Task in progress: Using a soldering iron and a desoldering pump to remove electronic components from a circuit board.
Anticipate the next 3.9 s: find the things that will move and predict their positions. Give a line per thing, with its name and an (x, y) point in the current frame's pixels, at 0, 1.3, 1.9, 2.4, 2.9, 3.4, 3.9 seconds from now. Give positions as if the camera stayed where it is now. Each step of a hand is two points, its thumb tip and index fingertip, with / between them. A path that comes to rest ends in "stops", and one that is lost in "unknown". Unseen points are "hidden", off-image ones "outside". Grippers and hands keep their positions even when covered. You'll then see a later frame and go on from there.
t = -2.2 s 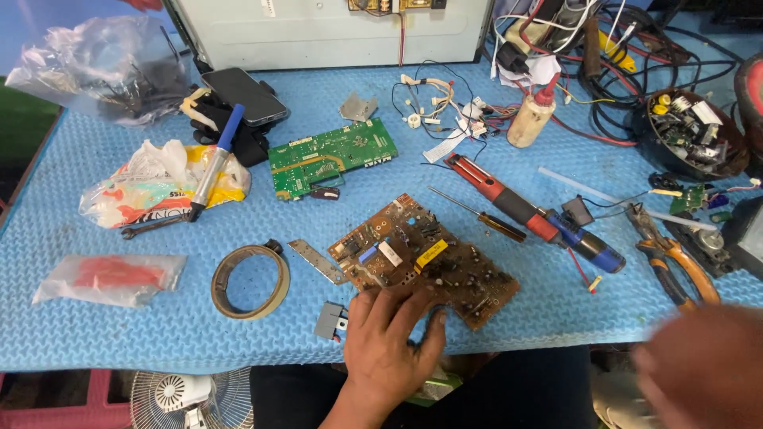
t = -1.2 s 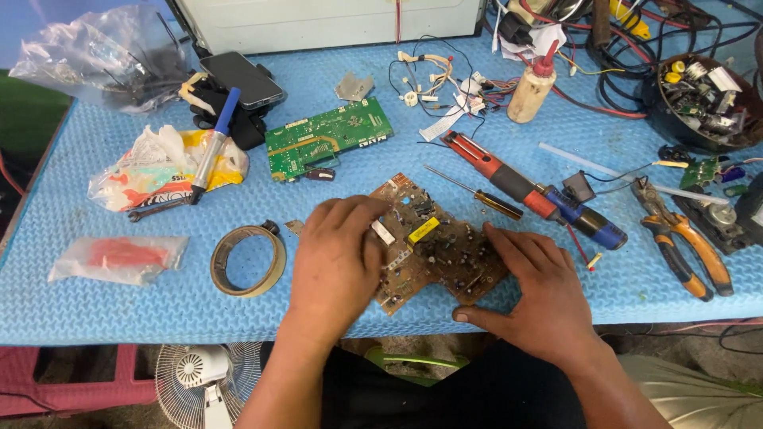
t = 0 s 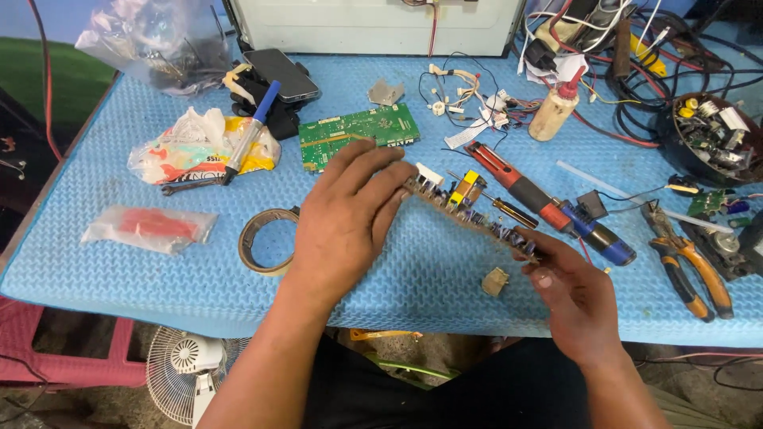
brown and green L-shaped circuit board: (465, 214) (436, 236) (429, 247) (483, 224) (504, 227) (492, 228) (519, 233)
left hand: (405, 193)/(411, 169) (384, 209)/(385, 193) (391, 208)/(394, 196) (460, 220)/(453, 158) (487, 316)/(415, 208) (437, 277)/(430, 224) (434, 283)/(442, 223)
right hand: (532, 277)/(528, 234) (501, 306)/(501, 279) (500, 329)/(504, 271) (496, 259)/(492, 231) (498, 244)/(490, 229) (551, 237)/(529, 221) (579, 261)/(591, 211)

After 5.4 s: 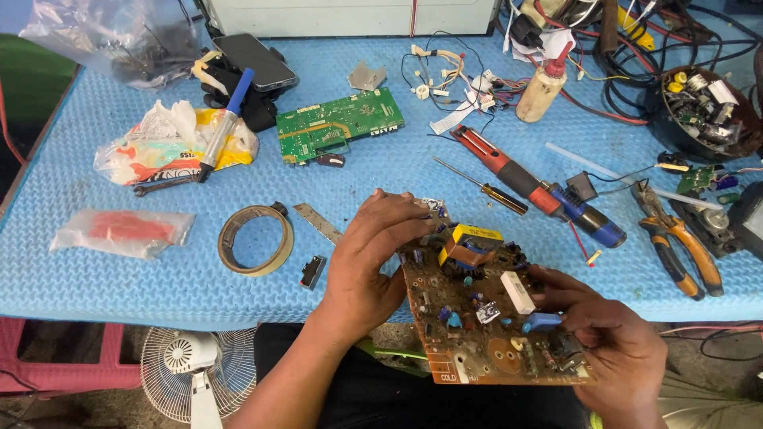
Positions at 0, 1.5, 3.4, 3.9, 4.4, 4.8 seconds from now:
brown and green L-shaped circuit board: (489, 304) (478, 237) (459, 230) stops
left hand: (427, 252)/(427, 227) (429, 213)/(443, 176) unknown
right hand: (549, 328)/(565, 326) (535, 302)/(520, 292) outside outside unknown

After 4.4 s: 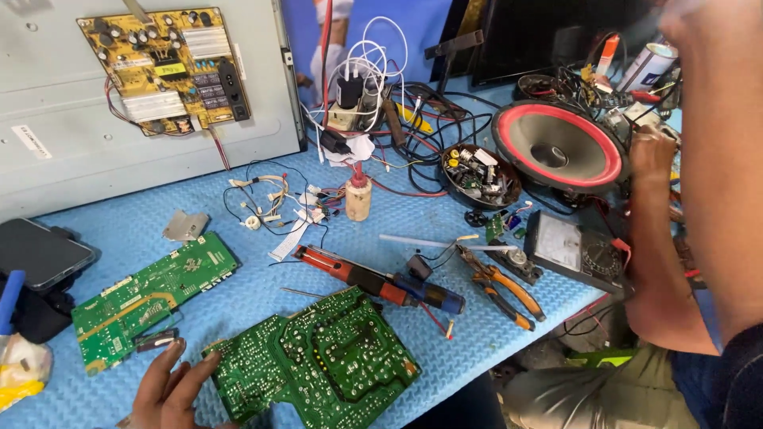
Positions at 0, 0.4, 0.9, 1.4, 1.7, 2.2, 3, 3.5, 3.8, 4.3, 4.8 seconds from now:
brown and green L-shaped circuit board: (320, 360) (320, 360) (320, 360) (338, 343) (333, 353) (295, 364) (297, 361) (297, 362) (295, 360) (296, 362) (292, 366)
orange-handled soldering iron: hidden hidden hidden (438, 313) (432, 327) (426, 341) (412, 340) (408, 340) (411, 330) (408, 340) (401, 345)
left hand: (220, 399)/(206, 354) (210, 414)/(195, 358) (213, 381)/(201, 355) (238, 365)/(209, 324) (238, 397)/(207, 364) (193, 406)/(145, 376) (185, 410)/(133, 380) (183, 415)/(127, 384) stops

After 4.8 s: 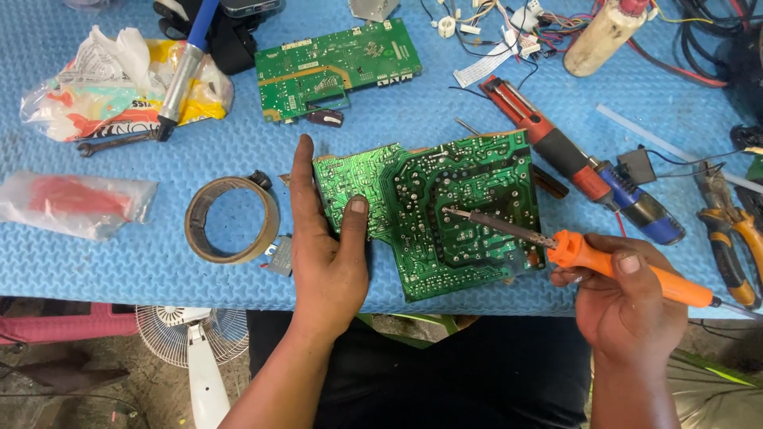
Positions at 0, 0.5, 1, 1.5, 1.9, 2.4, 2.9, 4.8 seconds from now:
brown and green L-shaped circuit board: (439, 212) (440, 210) (438, 210) (438, 208) (437, 208) (435, 207) (444, 206) (490, 208)
orange-handled soldering iron: (570, 249) (569, 243) (567, 245) (566, 238) (565, 238) (566, 242) (567, 234) (568, 229)
red and black desoldering pump: (547, 139) (547, 139) (547, 139) (547, 139) (547, 139) (547, 139) (547, 139) (455, 70)
left hand: (353, 200)/(304, 145) (355, 199)/(304, 144) (353, 198)/(303, 142) (352, 197)/(303, 142) (351, 198)/(302, 144) (350, 197)/(301, 142) (359, 179)/(304, 121) outside/(447, 27)
right hand: (622, 257)/(594, 243) (617, 249)/(586, 237) (612, 251)/(589, 234) (606, 249)/(588, 230) (600, 255)/(589, 231) (597, 273)/(590, 234) (596, 267)/(593, 231) (601, 258)/(595, 224)

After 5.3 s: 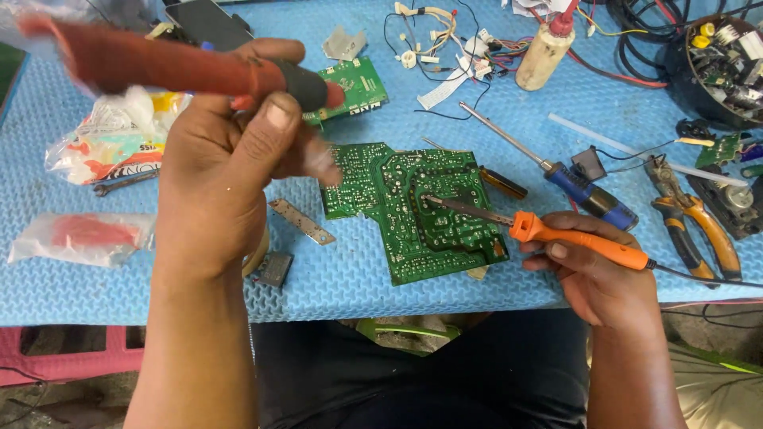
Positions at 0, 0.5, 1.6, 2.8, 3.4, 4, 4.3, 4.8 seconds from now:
orange-handled soldering iron: (528, 228) (527, 228) (527, 228) (526, 229) (527, 229) (529, 230) (540, 220) (547, 227)
red and black desoldering pump: (232, 75) (322, 91) (328, 87) (371, 93) (401, 90) (446, 108) (393, 92) (280, 197)
left hand: (285, 103)/(300, 66) (336, 76)/(336, 18) outside/(338, 93) (389, 92)/(388, 50) (428, 102)/(436, 69) (468, 115)/(478, 90) (409, 83)/(416, 49) (175, 151)/(290, 195)
right hand: (557, 251)/(552, 222) (555, 252)/(550, 223) (556, 251)/(550, 222) (555, 251)/(550, 223) (555, 252)/(550, 223) (556, 251)/(551, 224) (572, 240)/(564, 219) (580, 244)/(571, 220)

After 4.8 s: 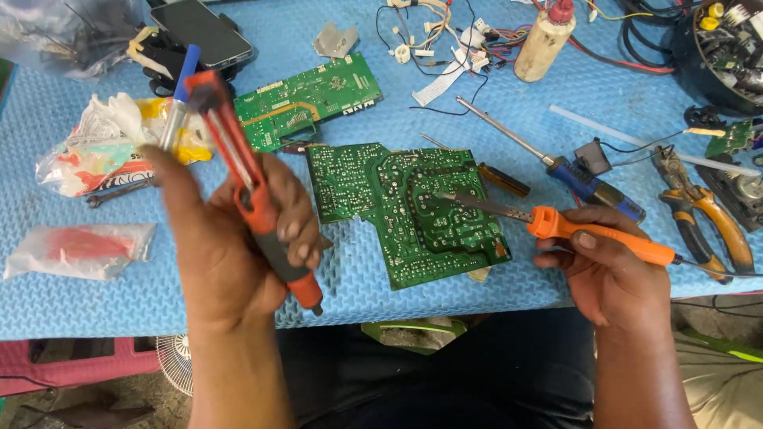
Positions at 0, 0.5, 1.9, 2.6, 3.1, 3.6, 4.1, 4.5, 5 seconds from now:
brown and green L-shaped circuit board: (417, 209) (417, 209) (401, 215) (390, 213) stops
orange-handled soldering iron: (547, 223) (541, 228) (532, 253) (537, 252) stops
red and black desoldering pump: (260, 209) (226, 249) (300, 239) stops
left hand: (142, 167)/(272, 205) (178, 216)/(215, 186) (317, 212)/(297, 182) stops
right hand: (582, 240)/(572, 215) (579, 241)/(567, 220) (557, 278)/(557, 253) (567, 273)/(562, 249) stops

